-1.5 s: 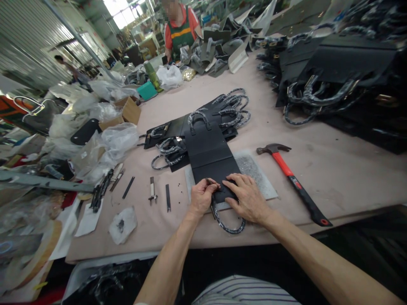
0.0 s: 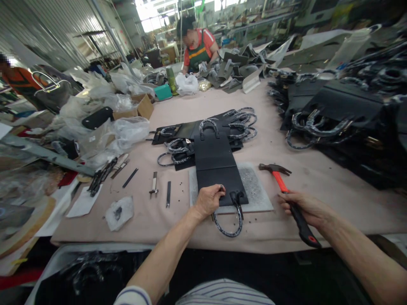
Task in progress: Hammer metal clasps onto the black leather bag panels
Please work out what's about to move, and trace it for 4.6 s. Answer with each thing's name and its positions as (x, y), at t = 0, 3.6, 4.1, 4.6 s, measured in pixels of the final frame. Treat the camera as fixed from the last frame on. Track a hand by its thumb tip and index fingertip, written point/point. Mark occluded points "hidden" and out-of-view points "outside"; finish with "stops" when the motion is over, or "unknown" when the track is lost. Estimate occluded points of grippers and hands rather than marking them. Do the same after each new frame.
black leather bag panel with handles: (216, 167) (245, 135) (310, 125) outside
right hand: (278, 196)/(281, 195) (298, 148)/(302, 146) unknown

